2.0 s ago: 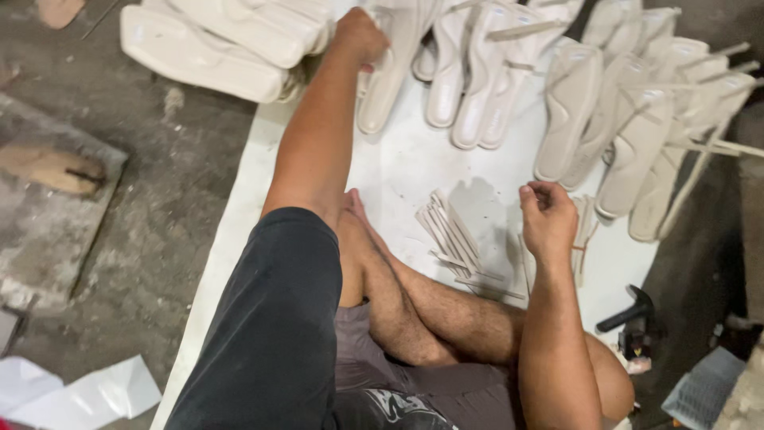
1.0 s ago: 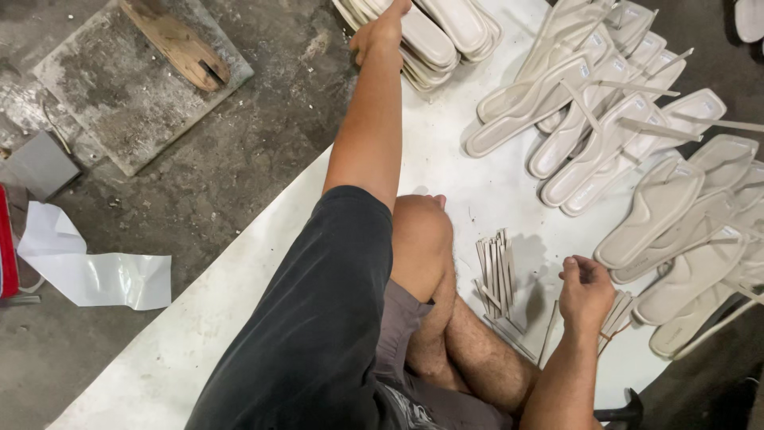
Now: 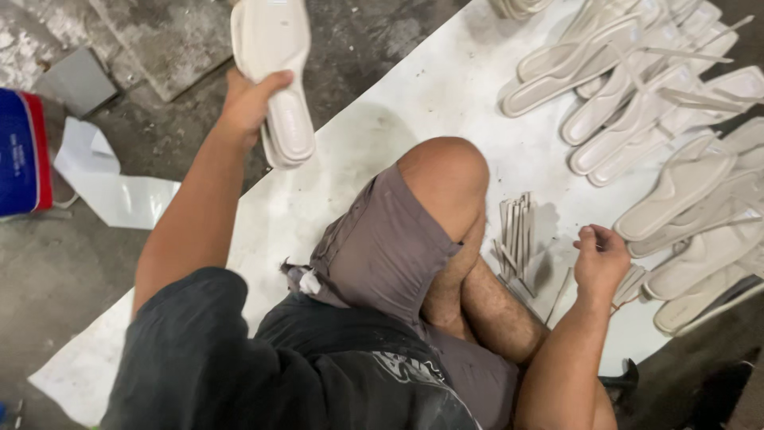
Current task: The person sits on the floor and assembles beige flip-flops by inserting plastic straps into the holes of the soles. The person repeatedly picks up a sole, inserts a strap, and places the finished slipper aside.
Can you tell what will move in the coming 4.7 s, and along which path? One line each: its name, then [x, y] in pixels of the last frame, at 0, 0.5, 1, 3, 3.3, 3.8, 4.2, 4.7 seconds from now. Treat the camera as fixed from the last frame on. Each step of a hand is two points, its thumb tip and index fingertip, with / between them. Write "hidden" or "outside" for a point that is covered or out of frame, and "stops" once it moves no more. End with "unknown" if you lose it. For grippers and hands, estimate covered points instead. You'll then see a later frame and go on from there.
stack of beige soles: [275, 78] [204, 163] [546, 234] stops
stack of beige soles: [519, 6] [519, 6] [519, 6] [393, 105] [387, 104] [410, 64] stops
beige flip-flop sole: hidden hidden hidden hidden hidden [396, 59] [650, 27] [670, 242]
thin beige plastic strap: [560, 293] [563, 288] [566, 291] hidden [568, 224] [640, 252] [686, 262] [722, 306]
left hand: [285, 83]/[264, 70] [223, 159]/[173, 158] [459, 124]/[472, 130] [391, 146]/[367, 108] [393, 132]/[356, 105] [386, 80]/[378, 72] [622, 84]/outside [694, 241]/[686, 217]
right hand: [586, 229]/[589, 228] [585, 220]/[588, 218] [586, 228]/[591, 227] [525, 236]/[537, 238] [553, 231]/[560, 239] [655, 247]/[655, 241] [681, 280]/[681, 275] [718, 304]/[723, 294]

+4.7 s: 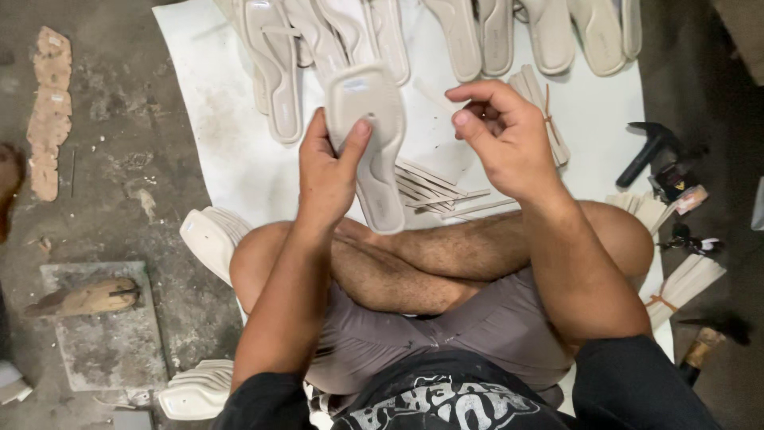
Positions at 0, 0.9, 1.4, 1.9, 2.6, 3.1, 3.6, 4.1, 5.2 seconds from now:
beige flip-flop sole: [370, 143] [405, 171] [405, 196] [397, 178] [404, 163] [401, 141] [412, 137] [399, 154] [175, 123]
thin beige plastic strap: [463, 110] [462, 131] [505, 141] [507, 148] [476, 120] [467, 124] [457, 123] [423, 129] hidden
left hand: [367, 128]/[354, 113] [404, 143]/[402, 131] [388, 147]/[383, 145] [385, 151]/[379, 146] [402, 146]/[390, 98] [402, 147]/[397, 89] [406, 145]/[411, 94] [385, 132]/[403, 94] [139, 113]/[111, 111]
right hand: [455, 118]/[451, 101] [426, 137]/[423, 129] [412, 156]/[412, 143] [409, 159]/[411, 148] [416, 137]/[422, 132] [419, 133]/[416, 118] [422, 119]/[439, 114] [417, 130]/[419, 122] [380, 136]/[382, 132]

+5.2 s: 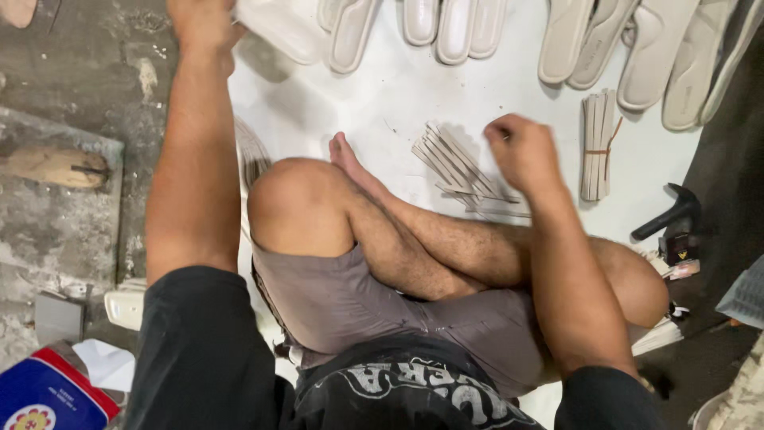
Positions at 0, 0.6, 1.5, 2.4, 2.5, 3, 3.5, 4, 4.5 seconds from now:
beige flip-flop sole: [272, 24] [251, 20] stops
beige flip-flop sole: hidden [231, 162] [247, 162] [371, 75] [406, 51] [538, 179] [512, 170] [474, 186] [485, 175]
thin beige plastic strap: hidden [466, 125] [540, 153] [582, 132] [587, 135] [650, 142] [599, 158] [560, 160] [542, 163]
left hand: outside [217, 62]/[177, 44] [239, 186]/[249, 185] unknown
right hand: [490, 131]/[490, 128] [464, 132]/[470, 132] [547, 128]/[530, 124] [571, 136]/[578, 120] [575, 141]/[586, 124] [728, 128]/[705, 133] [549, 150]/[560, 138] [516, 158]/[526, 144] [527, 150]/[531, 142]

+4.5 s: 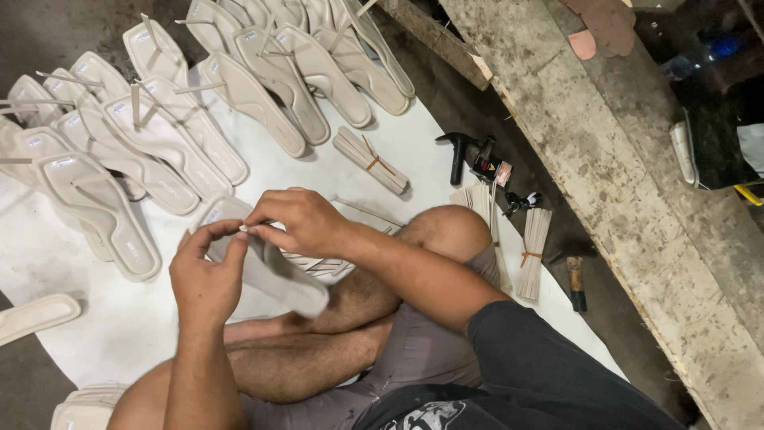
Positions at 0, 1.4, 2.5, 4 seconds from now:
beige flip-flop sole: [265, 263] [254, 244] [260, 253] [250, 233]
thin beige plastic strap: [281, 227] [281, 226] [282, 229] [257, 220]
left hand: [242, 235]/[240, 228] [254, 240]/[244, 232] [252, 239]/[244, 233] [256, 238]/[232, 202]
right hand: [255, 234]/[253, 226] [262, 234]/[260, 230] [260, 241]/[257, 232] [255, 212]/[260, 201]

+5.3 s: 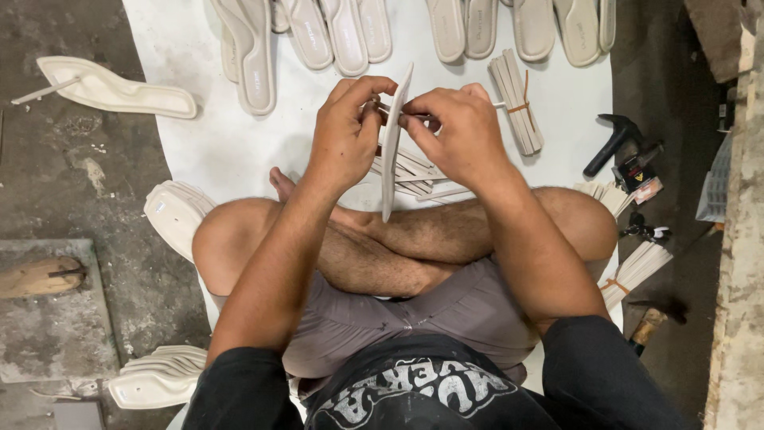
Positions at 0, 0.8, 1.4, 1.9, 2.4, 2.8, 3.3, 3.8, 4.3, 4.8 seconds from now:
beige flip-flop sole: [393, 141] [65, 177] [121, 99] stops
beige flip-flop sole: hidden [173, 229] [173, 229] [173, 216] [156, 201] [226, 75] [382, 141] [389, 148] [378, 166] [403, 139]
thin beige plastic strap: [424, 113] outside outside [43, 101] stops
thin beige plastic strap: hidden hidden [387, 138] [398, 126] [411, 89] [446, 62] [423, 89] [461, 111] [468, 107] [471, 95]
left hand: [372, 112]/[395, 86] [66, 178]/[38, 193] [138, 170]/[94, 162] [177, 216]/[126, 211] [162, 205]/[129, 195] [236, 107]/[227, 90] [390, 98]/[383, 98] [401, 114]/[395, 108] [393, 112]/[392, 115] [394, 113]/[377, 49]
right hand: [408, 119]/[410, 114] [425, 90]/[427, 83] [387, 142]/[391, 129] [389, 110]/[385, 101] [410, 80]/[394, 82] [445, 66]/[432, 58] [450, 81]/[487, 45] [416, 121]/[419, 105] [415, 122]/[415, 108] [422, 101]/[428, 96]

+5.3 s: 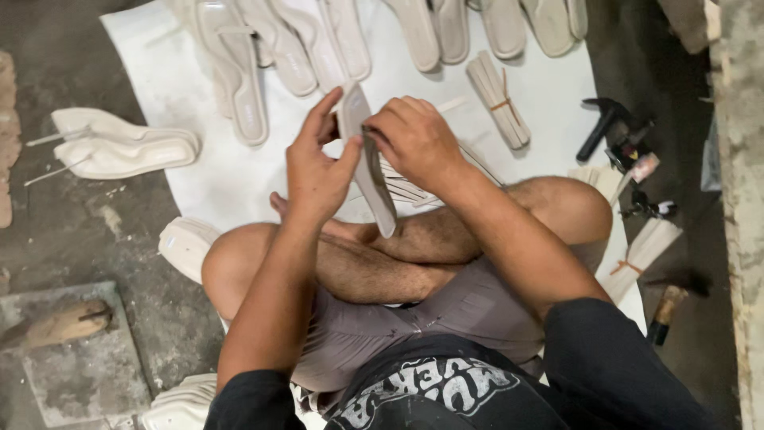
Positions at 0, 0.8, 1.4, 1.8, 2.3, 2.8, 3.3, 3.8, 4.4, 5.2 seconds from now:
beige flip-flop sole: [366, 161] [369, 166] [365, 173] [375, 166] [366, 148] [370, 134] [367, 144] [372, 159] [361, 149] [383, 163]
thin beige plastic strap: [412, 117] [404, 132] [399, 143] [408, 127] [430, 123] [396, 132] [389, 128] [379, 134] [303, 110] [350, 105]
left hand: [362, 135]/[341, 83] [366, 148]/[353, 105] [354, 147]/[340, 115] [361, 146]/[354, 116] [366, 145]/[355, 104] [364, 146]/[362, 105] [354, 129]/[358, 114] [354, 132]/[365, 117] [338, 137]/[343, 97] [358, 132]/[362, 118]
right hand: [373, 134]/[373, 123] [377, 136]/[372, 124] [372, 147]/[369, 134] [377, 140]/[374, 128] [374, 129]/[379, 121] [380, 127]/[382, 122] [380, 132]/[381, 127] [383, 135]/[386, 127] [471, 57]/[453, 69] [389, 115]/[382, 103]

